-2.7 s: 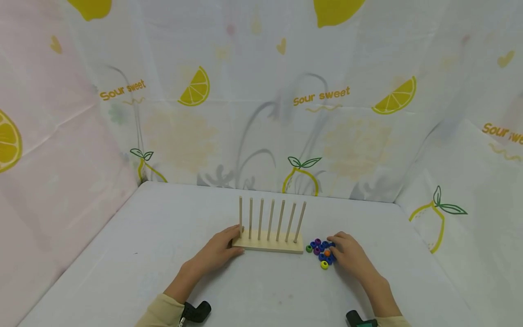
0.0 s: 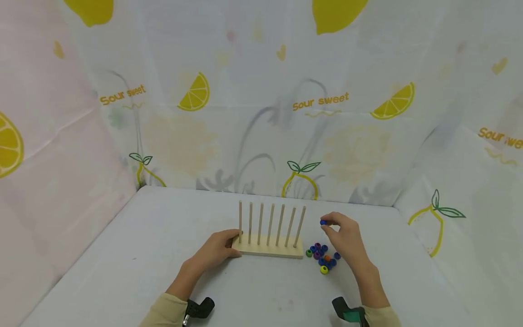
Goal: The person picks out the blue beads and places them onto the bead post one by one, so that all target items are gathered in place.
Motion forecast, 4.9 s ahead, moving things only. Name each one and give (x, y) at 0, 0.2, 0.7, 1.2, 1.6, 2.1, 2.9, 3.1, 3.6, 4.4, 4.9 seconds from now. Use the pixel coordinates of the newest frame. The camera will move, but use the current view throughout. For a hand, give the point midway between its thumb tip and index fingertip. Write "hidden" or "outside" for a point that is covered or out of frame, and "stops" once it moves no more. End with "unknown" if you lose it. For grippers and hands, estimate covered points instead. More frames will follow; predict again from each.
blue bead: (324, 223) (322, 220) (319, 213) (316, 208) (311, 206) (307, 205) (304, 206) (304, 207) (303, 208) (301, 215) (299, 223)
right hand: (318, 225) (317, 222) (314, 214) (310, 209) (305, 207) (300, 207) (298, 208) (297, 209) (298, 209) (296, 217) (294, 225)

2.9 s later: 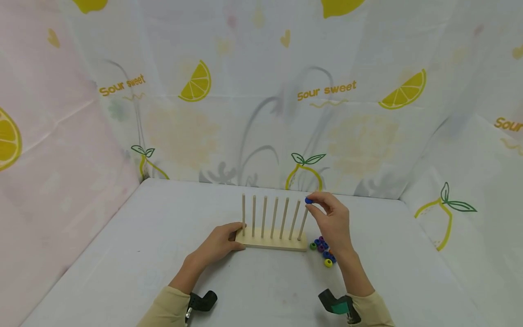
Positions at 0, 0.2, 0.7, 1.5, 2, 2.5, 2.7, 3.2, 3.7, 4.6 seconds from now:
blue bead: (309, 201) (308, 202) (307, 203) (305, 210) (303, 217) (302, 223) (301, 226) (300, 228) (300, 232) (299, 237)
right hand: (302, 203) (302, 203) (303, 203) (300, 211) (298, 219) (297, 225) (296, 227) (295, 230) (294, 234) (294, 240)

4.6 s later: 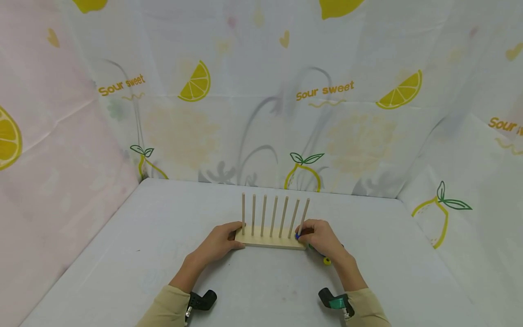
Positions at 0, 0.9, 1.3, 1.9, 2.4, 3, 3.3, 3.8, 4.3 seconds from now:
blue bead: (315, 240) (315, 240) (315, 240) (315, 240) (314, 237) (314, 236) (314, 233) (313, 229) (314, 224)
right hand: (293, 238) (299, 233) (302, 231) (310, 237) (310, 238) (309, 238) (309, 236) (307, 231) (308, 225)

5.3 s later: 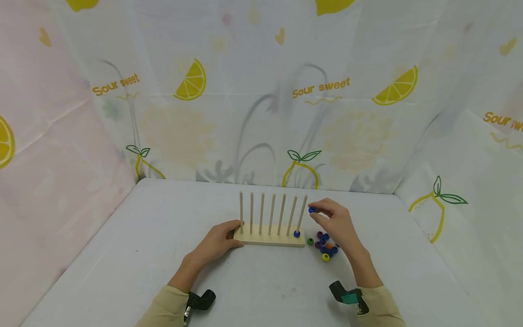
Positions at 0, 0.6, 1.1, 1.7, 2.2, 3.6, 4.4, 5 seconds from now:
blue bead: (311, 210) (311, 203) (313, 198) (310, 195) (307, 195) (304, 201) (301, 211) (299, 218)
right hand: (305, 211) (304, 205) (306, 198) (304, 196) (301, 196) (298, 203) (295, 214) (295, 222)

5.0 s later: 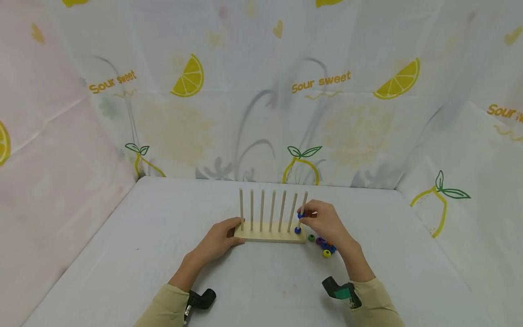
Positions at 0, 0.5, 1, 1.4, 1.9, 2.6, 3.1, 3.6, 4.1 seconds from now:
blue bead: (300, 215) (299, 220) (298, 226) stops
right hand: (295, 219) (293, 225) (293, 228) (293, 231) (293, 231) (299, 226) (307, 222) (315, 222) (320, 226)

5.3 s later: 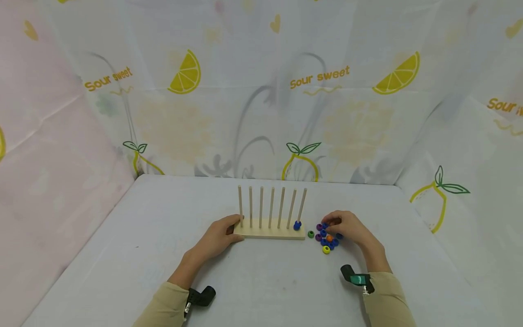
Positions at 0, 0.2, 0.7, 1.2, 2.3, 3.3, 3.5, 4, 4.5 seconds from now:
blue bead: (325, 226) (325, 225) (327, 223) (327, 222) (323, 209) (317, 198) (317, 195) (316, 191) (313, 188)
right hand: (320, 228) (320, 227) (321, 224) (320, 223) (319, 211) (312, 199) (311, 197) (309, 192) (306, 189)

